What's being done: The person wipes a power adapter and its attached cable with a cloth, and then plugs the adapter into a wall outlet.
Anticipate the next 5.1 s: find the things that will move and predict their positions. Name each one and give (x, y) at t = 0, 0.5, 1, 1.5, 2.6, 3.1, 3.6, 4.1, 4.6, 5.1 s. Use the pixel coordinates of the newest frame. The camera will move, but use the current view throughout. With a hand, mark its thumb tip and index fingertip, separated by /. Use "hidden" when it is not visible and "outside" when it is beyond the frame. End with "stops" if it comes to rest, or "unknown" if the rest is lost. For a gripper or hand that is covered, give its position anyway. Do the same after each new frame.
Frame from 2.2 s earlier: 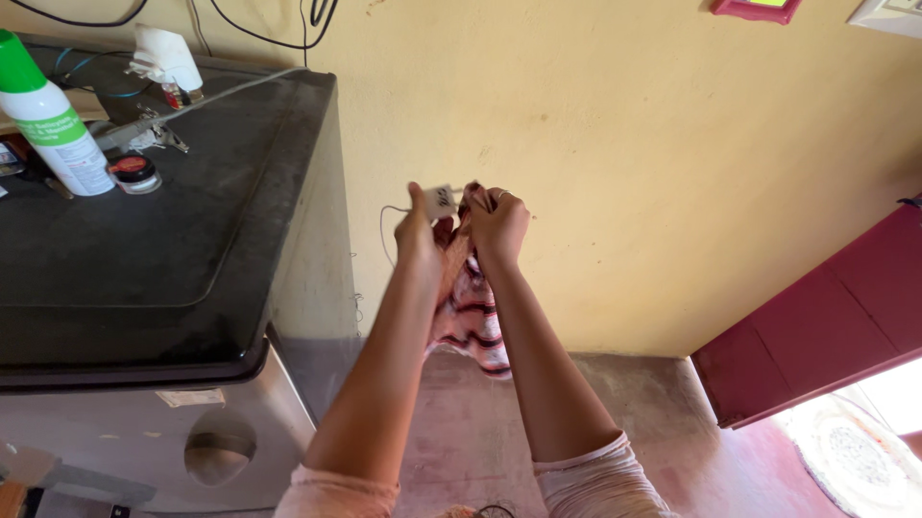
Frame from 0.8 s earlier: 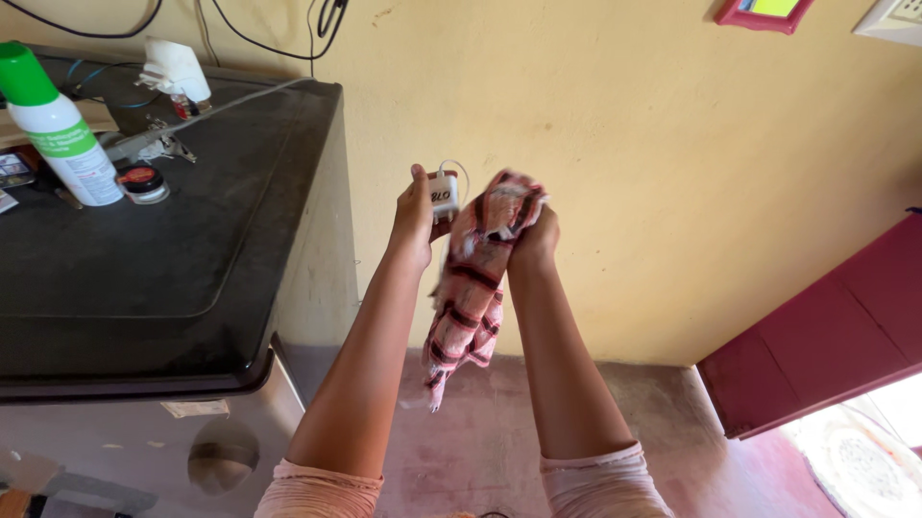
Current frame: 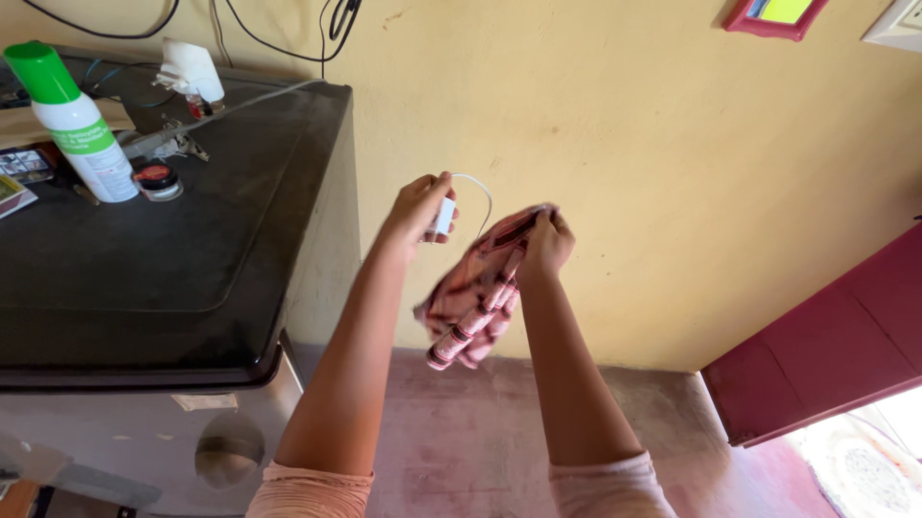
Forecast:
white power adapter with cable: (444, 216) (446, 245) (422, 260) (392, 228) (351, 201) (423, 255) (422, 247) (390, 168) (425, 230) (338, 184)
pink striped cloth: (478, 291) (436, 304) (464, 301) (476, 284) (484, 325) (463, 286) (424, 305) (462, 329) (441, 309) (462, 332)
left hand: (447, 174)/(452, 196) (464, 213)/(461, 209) (439, 222)/(444, 232) (409, 181)/(423, 189) (351, 153)/(363, 163) (465, 202)/(449, 180) (430, 168)/(453, 181) (364, 69)/(399, 84) (432, 226)/(426, 243) (290, 127)/(302, 147)
right hand: (549, 209)/(541, 209) (479, 194)/(466, 179) (496, 214)/(485, 212) (534, 188)/(506, 184) (494, 238)/(492, 242) (457, 222)/(456, 220) (458, 234)/(459, 228) (468, 270)/(469, 270) (455, 240)/(454, 236) (474, 273)/(474, 266)

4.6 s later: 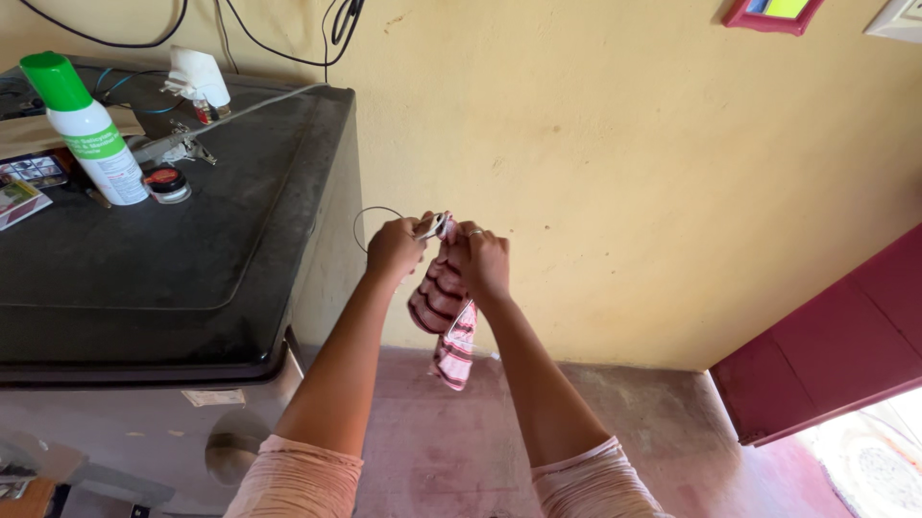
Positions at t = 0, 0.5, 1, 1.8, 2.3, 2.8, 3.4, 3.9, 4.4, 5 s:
white power adapter with cable: (429, 227) (343, 183) (354, 187) (415, 222) (413, 230) (426, 234) (435, 266) hidden hidden (417, 110)
pink striped cloth: (445, 305) (468, 328) (488, 335) (429, 288) (446, 312) (464, 294) (498, 338) (462, 310) (451, 232) (436, 231)
left hand: (436, 223)/(430, 240) (296, 127)/(307, 147) (304, 130)/(320, 143) (384, 175)/(396, 185) (386, 192)/(405, 184) (392, 217)/(404, 209) (409, 254)/(415, 246) (391, 183)/(425, 185) (406, 139)/(423, 145) (402, 94)/(390, 101)
right hand: (458, 237)/(457, 233) (478, 269)/(479, 263) (528, 283)/(522, 276) (445, 234)/(449, 219) (433, 227)/(424, 221) (490, 236)/(478, 238) (485, 286)/(479, 275) (449, 226)/(446, 210) (456, 162)/(457, 180) (423, 125)/(449, 83)

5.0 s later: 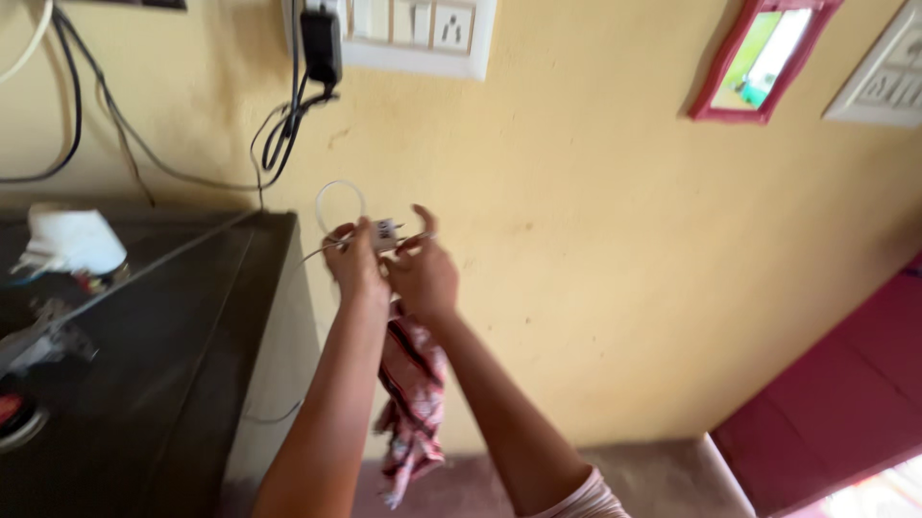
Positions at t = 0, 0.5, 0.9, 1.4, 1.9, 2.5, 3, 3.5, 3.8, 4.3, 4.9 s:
white power adapter with cable: (382, 235) (389, 153) (444, 90) (470, 69) (466, 64) (461, 77) (466, 60) (468, 53) (455, 52) (455, 52) (453, 166)
pink striped cloth: (412, 388) (450, 265) (472, 242) (502, 201) (502, 205) (499, 206) (494, 206) (497, 207) (488, 262) (469, 322) (484, 329)
left hand: (363, 219)/(350, 225) (394, 155)/(387, 147) (433, 150)/(407, 120) (453, 195)/(450, 223) (409, 79)/(438, 23) (447, 80)/(453, 59) (454, 67)/(463, 47) (455, 57)/(462, 35) (382, 122)/(388, 118) (431, 290)/(427, 283) (429, 263)/(429, 257)
right hand: (390, 261)/(416, 211) (393, 158)/(397, 151) (465, 100)/(457, 76) (485, 73)/(478, 50) (475, 70)/(474, 50) (482, 77)/(472, 56) (472, 69)/(480, 43) (475, 65)/(480, 43) (489, 149)/(489, 146) (469, 235)/(447, 216) (446, 272)/(442, 260)

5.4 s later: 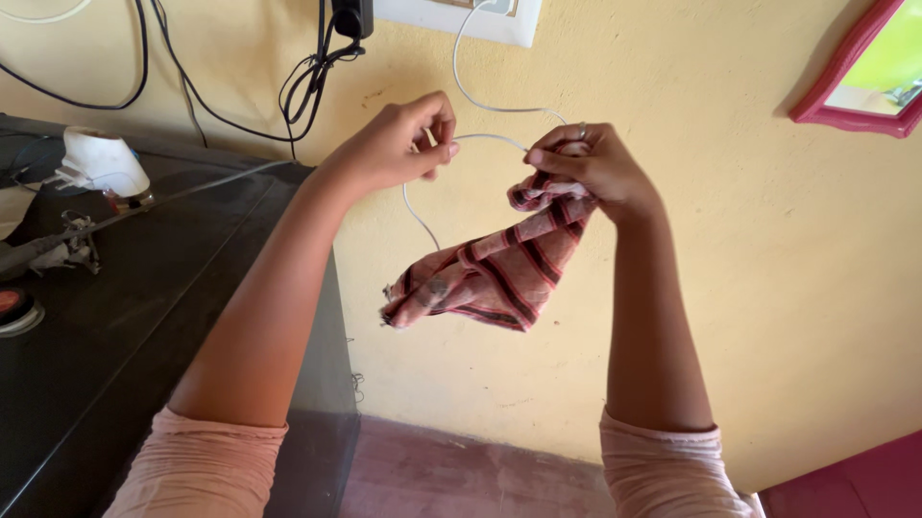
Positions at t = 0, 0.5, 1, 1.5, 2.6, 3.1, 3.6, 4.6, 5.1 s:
pink striped cloth: (504, 262) (561, 307) (546, 296) (531, 246) (525, 259) (590, 246) (540, 239) (485, 267) (323, 286)
left hand: (452, 154)/(437, 144) (476, 238)/(475, 211) (555, 138)/(544, 136) (509, 185)/(553, 107) unknown
right hand: (533, 158)/(533, 158) (535, 205)/(540, 202) (573, 188)/(572, 180) (593, 126)/(572, 112) (579, 189)/(575, 192) (621, 102)/(629, 99) (568, 77)/(575, 66) (464, 121)/(482, 120) (317, 175)/(315, 178)

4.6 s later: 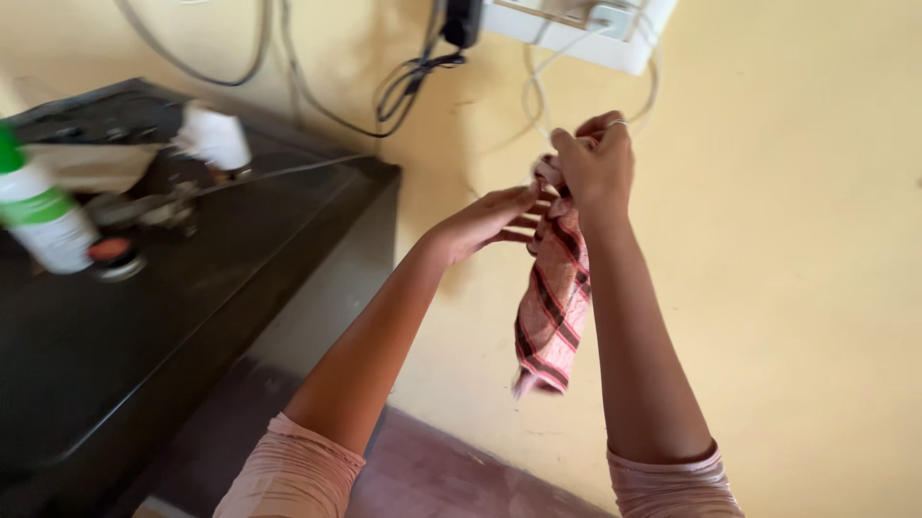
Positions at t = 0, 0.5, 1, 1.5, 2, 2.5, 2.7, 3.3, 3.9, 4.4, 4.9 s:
pink striped cloth: (552, 288) (388, 275) (340, 330) (321, 306) (408, 287) (452, 403) (449, 376) (412, 364) (392, 330) (436, 276) (418, 261)
white plug-in mosquito repellent: (213, 140) (213, 140) (213, 140) (222, 145) (372, 125) (436, 250) (423, 245) (392, 237) (380, 232) (369, 235) (391, 256)
left hand: (535, 194)/(546, 209) (266, 136)/(208, 102) (262, 162)/(155, 124) (258, 168)/(199, 133) (393, 155)/(340, 101) (430, 252)/(434, 249) (415, 244)/(425, 244) (400, 242)/(375, 228) (379, 244)/(365, 222) (369, 261)/(362, 229) (375, 283)/(378, 239)
right hand: (560, 136)/(578, 137) (405, 167)/(402, 169) (311, 234)/(331, 235) (337, 257)/(334, 216) (445, 218)/(445, 207) (455, 290)/(455, 283) (467, 261)/(471, 254) (475, 261)/(459, 273) (460, 292)/(447, 278) (430, 309)/(433, 269) (453, 263)/(442, 248)

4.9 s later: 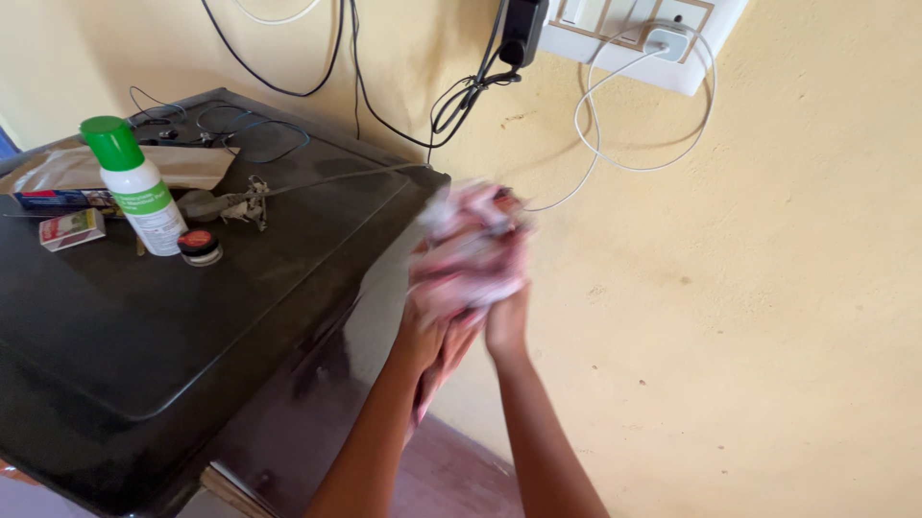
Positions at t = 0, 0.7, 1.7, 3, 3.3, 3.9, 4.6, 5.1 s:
pink striped cloth: (468, 259) (533, 276) (533, 279) (490, 288) (494, 292) (524, 308) (549, 366) (491, 359)
white plug-in mosquito repellent: (449, 249) (480, 281) (461, 264) hidden (470, 273) (474, 236) (501, 259) (497, 272)
left hand: (431, 275)/(433, 235) (462, 289)/(460, 239) (451, 274)/(444, 233) (475, 290)/(475, 265) (480, 279)/(484, 248) (476, 252)/(445, 203) (497, 275)/(485, 223) (498, 293)/(496, 241)
right hand: (503, 263)/(492, 248) (544, 277)/(538, 262) (534, 267)/(538, 241) (506, 289)/(517, 277) (521, 269)/(533, 265) (571, 296)/(574, 284) (576, 295)/(571, 279) (530, 306)/(521, 290)

